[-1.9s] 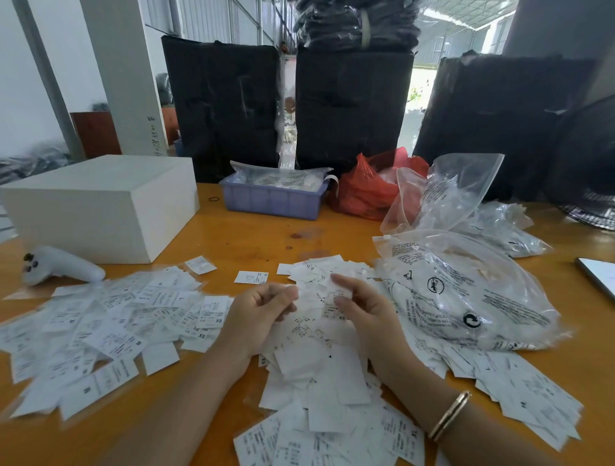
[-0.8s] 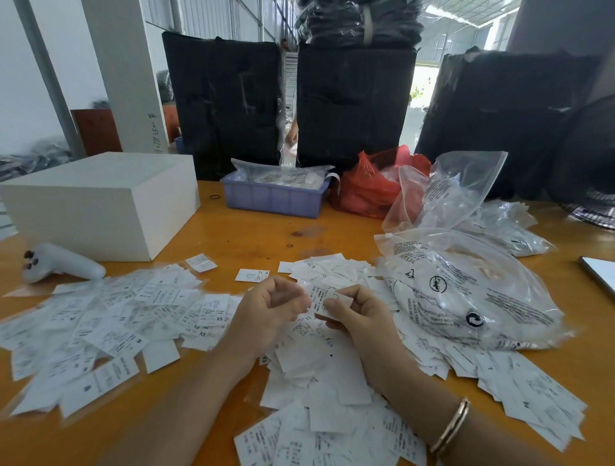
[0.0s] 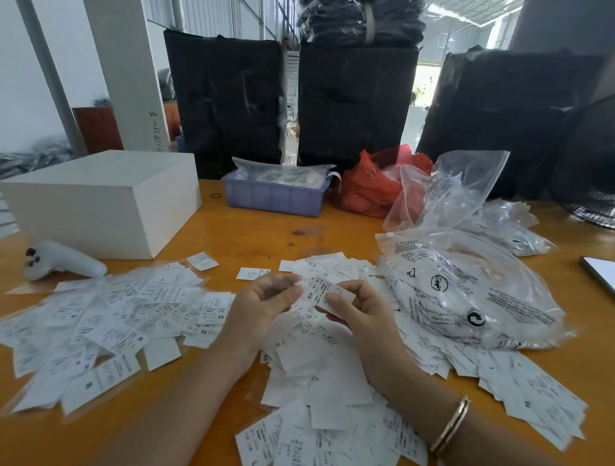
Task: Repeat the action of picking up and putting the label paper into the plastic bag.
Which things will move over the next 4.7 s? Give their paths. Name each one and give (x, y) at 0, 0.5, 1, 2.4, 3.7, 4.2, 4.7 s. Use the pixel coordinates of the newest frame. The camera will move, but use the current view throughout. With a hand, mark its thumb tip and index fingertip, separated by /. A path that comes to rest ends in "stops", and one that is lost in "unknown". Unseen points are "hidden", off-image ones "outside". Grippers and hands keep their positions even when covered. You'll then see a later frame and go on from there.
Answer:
white printed paper label: (325, 293) (325, 295) (317, 314) (325, 295) (323, 297) (314, 306) (325, 297)
left hand: (304, 285)/(303, 278) (309, 290)/(305, 282) (308, 293)/(304, 282) (299, 282)/(300, 288) (300, 280)/(302, 288) (302, 281)/(306, 297) (301, 282)/(304, 287)
right hand: (326, 295)/(330, 293) (326, 294)/(326, 293) (317, 308)/(313, 310) (332, 292)/(327, 290) (331, 294)/(327, 294) (318, 299)/(314, 300) (333, 292)/(327, 293)

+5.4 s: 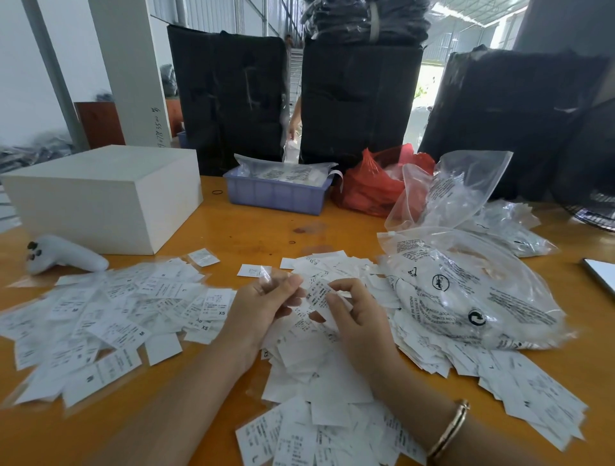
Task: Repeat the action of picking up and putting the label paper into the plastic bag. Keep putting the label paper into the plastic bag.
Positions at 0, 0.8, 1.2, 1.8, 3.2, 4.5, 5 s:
white printed paper label: (322, 298) (328, 307) (333, 305) (336, 294) (337, 291) (338, 288) (333, 293)
small clear plastic sleeve: (287, 302) (303, 306) (309, 307) (305, 308) stops
left hand: (300, 277)/(304, 281) (307, 268)/(316, 277) (309, 292)/(310, 286) (310, 288)/(318, 284) (312, 296)/(311, 285) (311, 290)/(312, 286) (312, 289)/(312, 285)
right hand: (327, 292)/(323, 292) (326, 302)/(323, 315) (322, 294)/(320, 301) (344, 289)/(336, 277) (336, 292)/(340, 271) (339, 288)/(341, 270) (332, 294)/(332, 278)

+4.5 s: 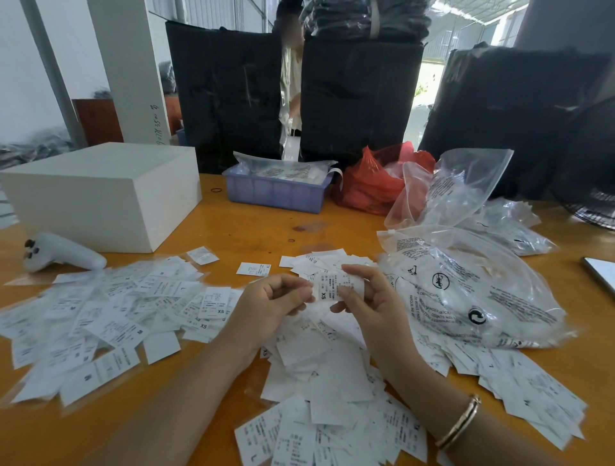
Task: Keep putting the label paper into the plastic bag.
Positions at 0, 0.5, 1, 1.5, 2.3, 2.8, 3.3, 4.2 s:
white printed paper label: (337, 286) (333, 292) (341, 283) (335, 291) (347, 279) (331, 294) (328, 296) (339, 309)
small clear plastic sleeve: (303, 306) (301, 306) (302, 304) (301, 305) (296, 304) (295, 303) (303, 301) (313, 313)
left hand: (310, 288)/(311, 284) (311, 288)/(312, 284) (308, 283)/(314, 283) (309, 285)/(313, 285) (304, 276)/(318, 281) (304, 280)/(315, 282) (308, 282)/(313, 280) (322, 296)/(325, 296)
right hand: (338, 287)/(341, 268) (331, 293)/(332, 277) (341, 285)/(346, 272) (332, 292)/(337, 276) (344, 282)/(346, 265) (330, 292)/(328, 281) (334, 286)/(322, 282) (319, 298)/(323, 307)

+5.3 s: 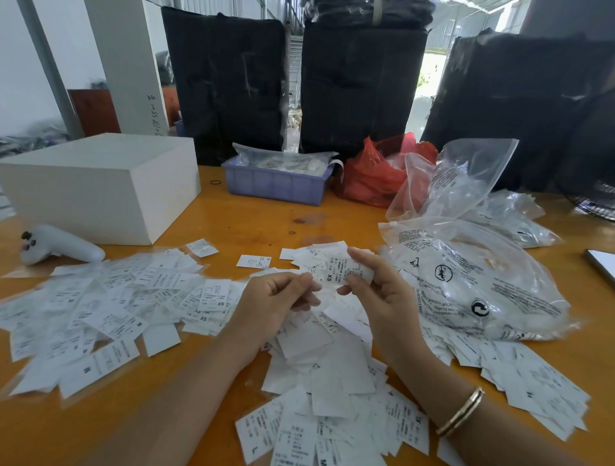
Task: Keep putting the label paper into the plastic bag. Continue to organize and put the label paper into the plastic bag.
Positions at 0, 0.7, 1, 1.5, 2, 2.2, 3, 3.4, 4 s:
white printed paper label: (347, 271) (342, 275) (339, 277) (340, 278) (342, 276) (343, 275) (339, 279) (336, 279) (357, 268)
left hand: (311, 273)/(321, 285) (311, 273)/(322, 285) (309, 272)/(321, 285) (319, 281)/(321, 285) (315, 274)/(322, 291) (314, 273)/(322, 291) (316, 276)/(321, 292) (317, 277)/(321, 291) (313, 278)/(315, 274)
right hand: (347, 276)/(348, 250) (341, 279)/(340, 253) (340, 282)/(337, 256) (340, 282)/(337, 258) (341, 279)/(341, 257) (341, 277)/(341, 255) (337, 279)/(335, 260) (335, 282)/(332, 264) (354, 270)/(361, 245)

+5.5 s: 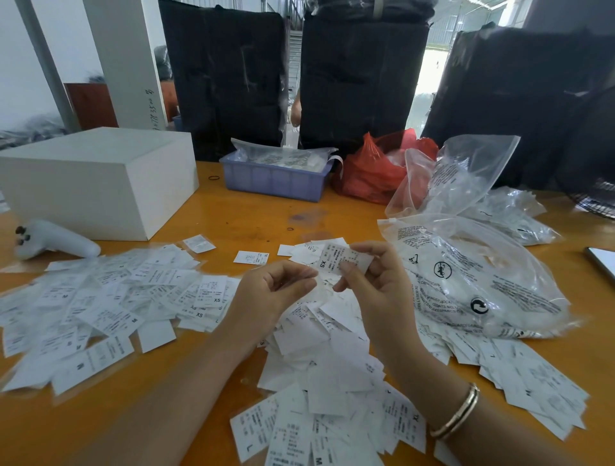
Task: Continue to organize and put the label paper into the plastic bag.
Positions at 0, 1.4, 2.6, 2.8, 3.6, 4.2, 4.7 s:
white printed paper label: (344, 259) (320, 277) (221, 293) (206, 294) stops
small clear plastic sleeve: (303, 298) (311, 289) (219, 294) (204, 296) stops
small clear plastic sleeve: hidden hidden hidden hidden (319, 271) (287, 293) (285, 296)
left hand: (317, 280)/(317, 273) (313, 274)/(315, 276) (212, 251)/(213, 248) (209, 268)/(206, 259) (308, 281)/(310, 257) (296, 274)/(296, 280) (286, 264)/(292, 282)
right hand: (339, 265)/(347, 253) (333, 273)/(339, 258) (456, 241)/(452, 232) (461, 269)/(448, 269) (328, 261)/(325, 268) (327, 305)/(328, 295) (336, 293)/(342, 310)

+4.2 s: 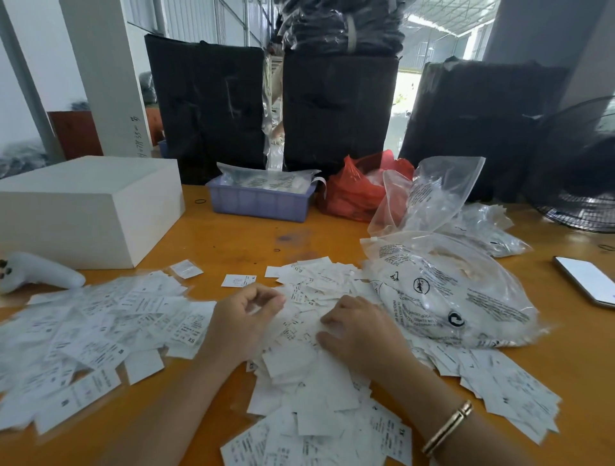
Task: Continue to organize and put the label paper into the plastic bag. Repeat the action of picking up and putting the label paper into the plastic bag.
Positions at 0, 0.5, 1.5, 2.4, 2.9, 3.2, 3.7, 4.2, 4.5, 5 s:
small clear plastic sleeve: (275, 315) (273, 319) (300, 299) (286, 321) (294, 338) (294, 334) (291, 327) (291, 321) (285, 325) (218, 319)
white printed paper label: hidden hidden (330, 318) (340, 292) (335, 281) (332, 283) (321, 289) (310, 292) (285, 323) (220, 318)
left hand: (282, 296)/(283, 302) (273, 287)/(279, 304) (292, 299)/(294, 299) (297, 302)/(294, 302) (313, 318)/(308, 315) (311, 314)/(307, 311) (308, 303)/(306, 308) (301, 298)/(306, 308) (294, 293)/(298, 297) (212, 287)/(208, 284)
right hand: (314, 325)/(315, 315) (321, 313)/(328, 329) (313, 296)/(308, 301) (331, 292)/(346, 251) (330, 279)/(316, 290) (330, 280)/(311, 277) (321, 287)/(301, 284) (323, 287)/(325, 262) (304, 303)/(292, 296) (429, 258)/(416, 252)

